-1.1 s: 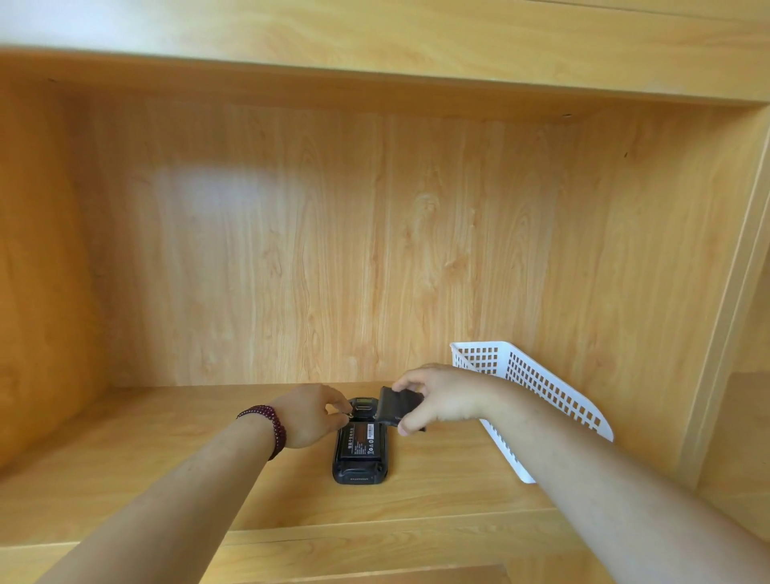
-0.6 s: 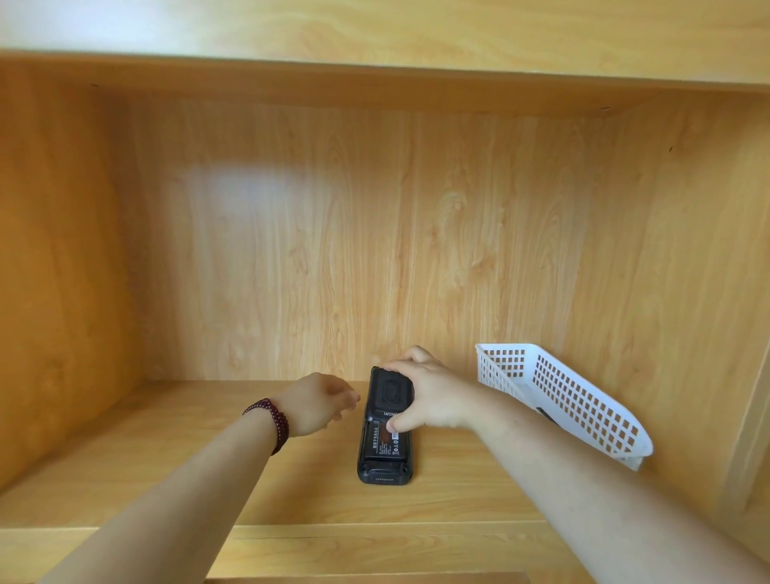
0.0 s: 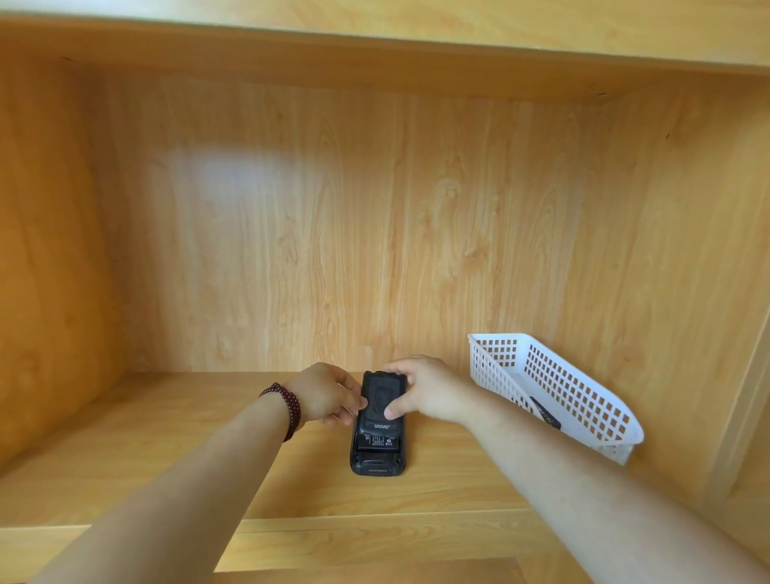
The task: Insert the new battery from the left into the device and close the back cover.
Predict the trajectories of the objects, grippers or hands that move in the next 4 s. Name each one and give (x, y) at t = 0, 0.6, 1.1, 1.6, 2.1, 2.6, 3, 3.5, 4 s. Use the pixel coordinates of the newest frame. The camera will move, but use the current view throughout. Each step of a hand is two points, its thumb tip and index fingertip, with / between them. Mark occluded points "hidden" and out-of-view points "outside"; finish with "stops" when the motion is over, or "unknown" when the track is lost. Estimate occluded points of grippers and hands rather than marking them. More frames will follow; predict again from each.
black plastic back cover: (381, 403) (379, 412) (378, 417) (378, 429) stops
left hand: (366, 406)/(363, 400) (368, 410)/(359, 410) (366, 415)/(358, 417) (371, 419)/(364, 407) (374, 412)/(353, 417) (373, 412)/(355, 416) (370, 411)/(365, 398) stops
right hand: (384, 415)/(380, 365) (383, 424)/(373, 374) (382, 428)/(369, 377) (381, 432)/(381, 400) (387, 422)/(381, 402) (385, 425)/(385, 403) (394, 417)/(393, 399) stops

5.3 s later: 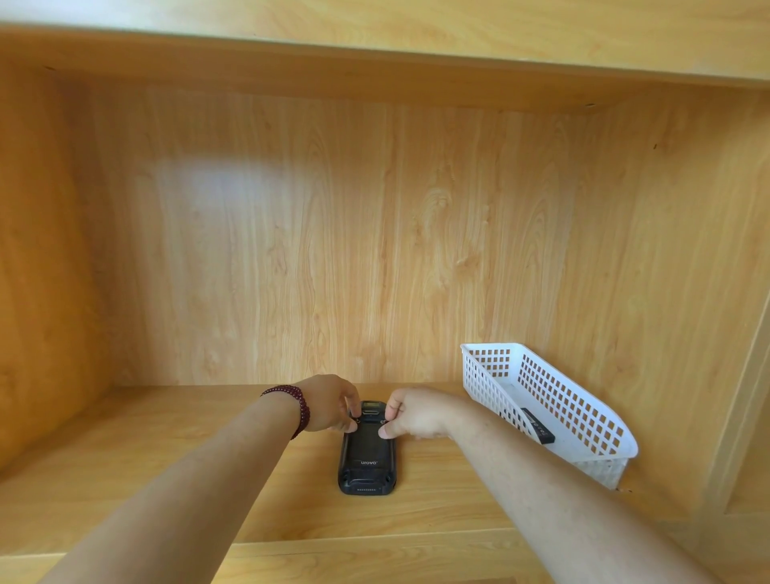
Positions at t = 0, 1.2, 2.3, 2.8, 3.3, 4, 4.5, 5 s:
left hand: (359, 425)/(358, 416) (360, 423)/(355, 417) (360, 429)/(365, 409) (360, 426)/(360, 411) (367, 427)/(354, 423) (362, 424)/(346, 428) (365, 424)/(348, 426) (365, 442)/(351, 431)
right hand: (376, 432)/(385, 420) (369, 434)/(385, 419) (370, 433)/(382, 417) (369, 434)/(381, 418) (371, 422)/(389, 421) (373, 420)/(391, 424) (375, 423)/(396, 429) (376, 444)/(392, 441)

